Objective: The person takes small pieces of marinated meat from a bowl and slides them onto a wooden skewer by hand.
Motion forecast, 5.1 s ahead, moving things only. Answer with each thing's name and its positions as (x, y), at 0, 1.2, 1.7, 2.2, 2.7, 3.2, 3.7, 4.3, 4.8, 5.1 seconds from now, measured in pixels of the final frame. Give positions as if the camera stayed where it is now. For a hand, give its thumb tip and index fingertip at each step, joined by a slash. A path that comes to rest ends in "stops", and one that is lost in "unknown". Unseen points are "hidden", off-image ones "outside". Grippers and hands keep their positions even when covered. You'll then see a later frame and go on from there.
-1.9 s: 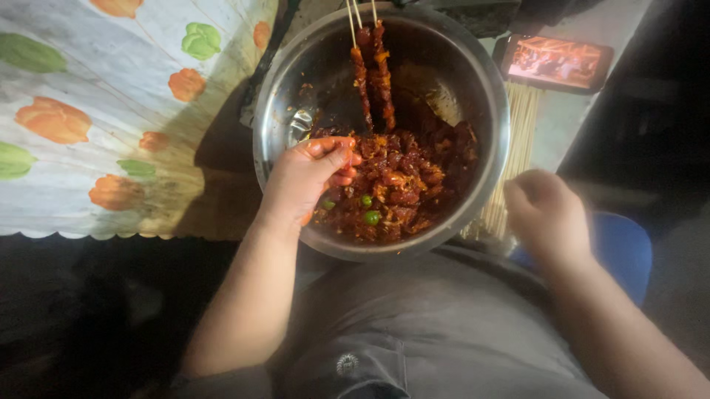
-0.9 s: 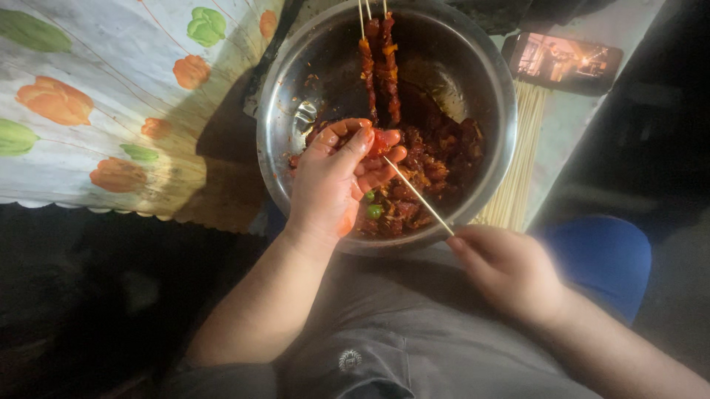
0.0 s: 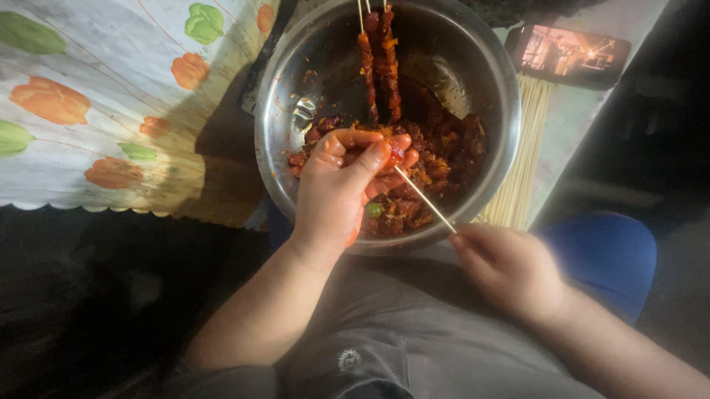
wooden skewer: (422, 195) (417, 192) (435, 175) (436, 176) (434, 180) (426, 189) (415, 193) (430, 182) (424, 188) (413, 194)
round red meat chunk: (393, 154) (428, 196) (438, 176) (440, 178) (437, 182) (427, 190) (417, 196) (433, 185) (427, 192) (419, 197)
long orange marinated meat strip: hidden hidden (400, 179) (381, 166) (368, 153) (356, 136) (352, 139) (332, 136) (359, 140) (362, 142)
left hand: (376, 145)/(376, 139) (424, 189)/(424, 182) (406, 195)/(404, 184) (375, 166)/(375, 152) (356, 140)/(363, 132) (349, 144)/(339, 113) (333, 129)/(339, 112) (326, 158)/(318, 109) (340, 132)/(356, 132) (343, 132)/(366, 131)
right hand: (457, 245)/(458, 235) (459, 248)/(459, 236) (470, 235)/(468, 228) (473, 237)/(471, 226) (473, 238)/(471, 227) (467, 245)/(464, 236) (468, 250)/(460, 237) (471, 242)/(468, 231) (468, 247)/(466, 236) (465, 250)/(462, 238)

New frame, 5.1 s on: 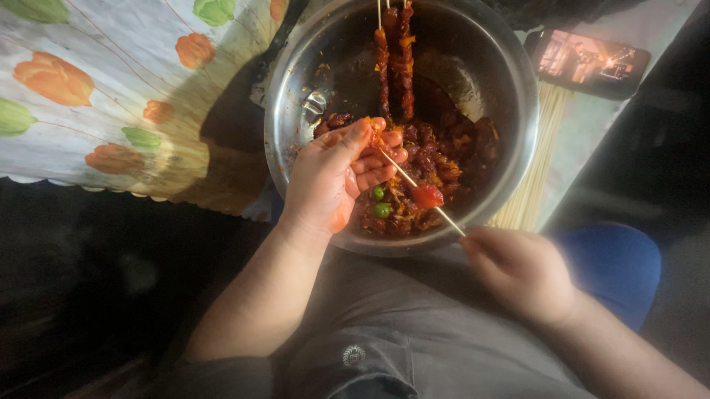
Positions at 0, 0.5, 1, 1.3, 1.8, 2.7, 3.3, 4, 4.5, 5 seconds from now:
wooden skewer: (422, 193) (423, 197) (421, 196) (420, 196) (423, 201) (427, 197) (427, 191) (443, 185) (425, 202) (427, 196)
round red meat chunk: (427, 196) (427, 202) (427, 202) (427, 202) (430, 206) (431, 202) (435, 199) (449, 191) (435, 207) (438, 204)
long orange marinated meat strip: (375, 137) (369, 133) (370, 133) (371, 138) (390, 150) (409, 154) (420, 174) (421, 168) (405, 176) (403, 174)
left hand: (356, 126)/(379, 126) (364, 129)/(377, 124) (367, 134)/(380, 130) (368, 141)/(372, 140) (387, 157)/(393, 154) (392, 156)/(421, 157) (369, 135)/(427, 140) (392, 154)/(405, 151) (370, 135)/(386, 136) (369, 137)/(379, 134)

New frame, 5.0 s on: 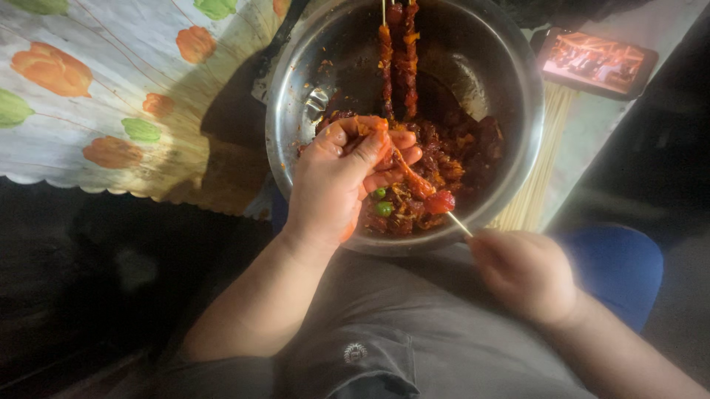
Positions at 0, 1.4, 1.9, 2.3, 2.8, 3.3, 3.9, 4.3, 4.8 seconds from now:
wooden skewer: (429, 194) (430, 200) (433, 199) (435, 201) (440, 183) (441, 186) (437, 182) (434, 183) (457, 170)
round red meat chunk: (440, 202) (442, 210) (445, 209) (444, 209) (443, 185) (454, 208) (456, 212) (454, 210) (473, 200)
long orange marinated meat strip: (406, 171) (416, 181) (421, 184) (426, 188) (418, 141) (423, 153) (441, 180) (436, 183) (456, 167)
left hand: (373, 133)/(383, 131) (393, 151)/(406, 147) (401, 150)/(420, 154) (414, 165)/(427, 158) (437, 173)/(449, 169) (398, 131)/(422, 117) (440, 173)/(457, 173) (411, 170)/(417, 141) (416, 214)/(416, 212)

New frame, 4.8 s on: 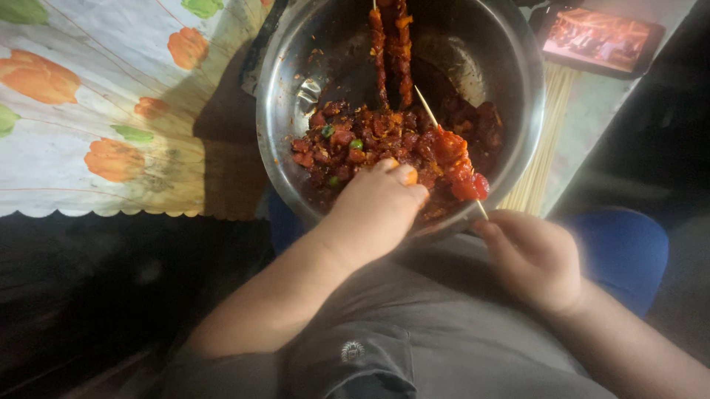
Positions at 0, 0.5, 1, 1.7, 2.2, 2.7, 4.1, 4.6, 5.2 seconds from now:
wooden skewer: (454, 157) (455, 158) (420, 177) (416, 181) (417, 187) (422, 183) (428, 182) (447, 166) (448, 169)
round red meat chunk: (470, 187) (473, 190) (446, 206) (445, 208) (446, 211) (448, 208) (452, 208) (466, 194) (466, 198)
long orange marinated meat strip: (453, 155) (455, 157) (423, 180) (421, 186) (422, 191) (425, 186) (433, 188) (450, 168) (450, 172)
small marinated meat piece: (408, 177) (409, 178) (360, 122) (363, 136) (376, 151) (382, 135) (408, 159) (431, 138) (430, 143)
left hand: (413, 204)/(413, 202) (416, 182)/(418, 174) (342, 111)/(363, 102) (348, 121)/(359, 112) (367, 141)/(377, 129) (358, 124)/(386, 125) (412, 164)/(429, 153) (307, 139)/(308, 134) (336, 140)/(333, 139)
right hand: (485, 228)/(481, 219) (490, 231)/(485, 221) (472, 242)/(472, 233) (471, 244)/(468, 233) (474, 246)/(468, 233) (475, 247)/(471, 234) (472, 244)/(472, 237) (486, 236)/(478, 225) (486, 239)/(481, 228)

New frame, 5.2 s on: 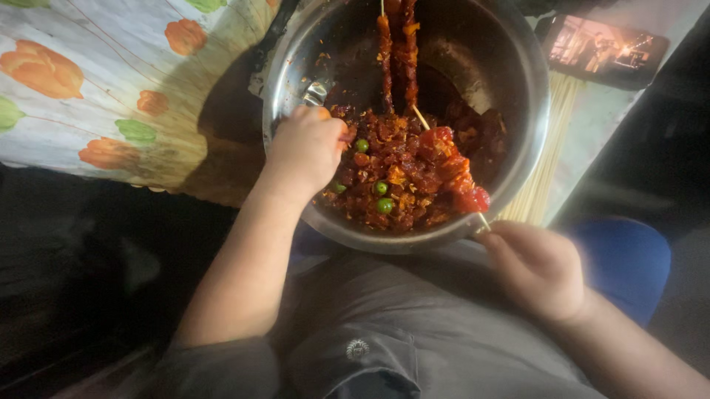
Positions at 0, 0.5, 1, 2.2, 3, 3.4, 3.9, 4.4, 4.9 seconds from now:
wooden skewer: (454, 171) (450, 169) (464, 163) (421, 184) (425, 185) (421, 185) (425, 186) (426, 193) (433, 172)
round red meat chunk: (472, 199) (468, 198) (480, 195) (448, 211) (452, 211) (450, 212) (453, 216) (453, 219) (455, 202)
long orange marinated meat strip: (456, 173) (451, 172) (465, 168) (425, 190) (430, 191) (428, 193) (433, 197) (434, 200) (437, 173)
small marinated meat piece: (437, 144) (434, 143) (449, 135) (404, 164) (409, 166) (408, 172) (415, 176) (416, 179) (420, 146)
red marinated meat piece: hidden hidden (354, 159) (368, 121) (381, 133) (381, 143) (397, 151) (401, 154) (401, 121)
left hand: (343, 138)/(341, 137) (347, 138)/(360, 124) (356, 159)/(369, 142) (357, 113)/(363, 108) (362, 123)/(374, 118) (365, 128)/(374, 123) (377, 143)/(386, 139) (382, 148)/(394, 142) (427, 176)/(438, 145)
right hand: (491, 241)/(486, 230) (490, 239)/(484, 229) (496, 236)/(492, 226) (473, 250)/(471, 236) (475, 248)/(471, 233) (472, 248)/(472, 236) (471, 250)/(471, 238) (472, 251)/(472, 239) (476, 243)/(468, 232)

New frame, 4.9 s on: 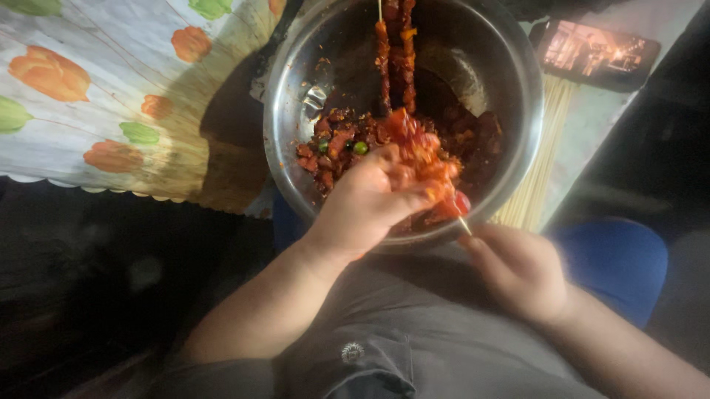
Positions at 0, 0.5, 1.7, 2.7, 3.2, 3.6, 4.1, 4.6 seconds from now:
wooden skewer: (432, 175) (428, 172) (424, 181) (419, 185) (422, 183) (427, 179) (359, 41) (386, 39)
round red meat chunk: (454, 205) (449, 201) (448, 218) (446, 220) (452, 218) (452, 208) (357, 15) (386, 20)
long orange marinated meat strip: (436, 177) (430, 172) (429, 184) (422, 190) (428, 189) (429, 179) (359, 45) (384, 48)
small marinated meat piece: (419, 150) (412, 140) (406, 155) (397, 158) (399, 158) (406, 146) (362, 75) (384, 73)
red marinated meat piece: (399, 125) (394, 113) (384, 128) (377, 136) (379, 135) (384, 122) (365, 97) (384, 96)
left hand: (427, 180)/(437, 149) (447, 199)/(449, 183) (431, 188)/(431, 165) (405, 163)/(406, 146) (416, 187)/(416, 136) (401, 173)/(425, 155) (368, 61)/(357, 61) (366, 76)/(355, 52)
right hand: (475, 246)/(467, 235) (467, 245)/(463, 237) (465, 250)/(466, 240) (467, 254)/(467, 242) (471, 251)/(470, 239) (484, 247)/(473, 245) (604, 187)/(566, 188) (513, 184)/(532, 188)

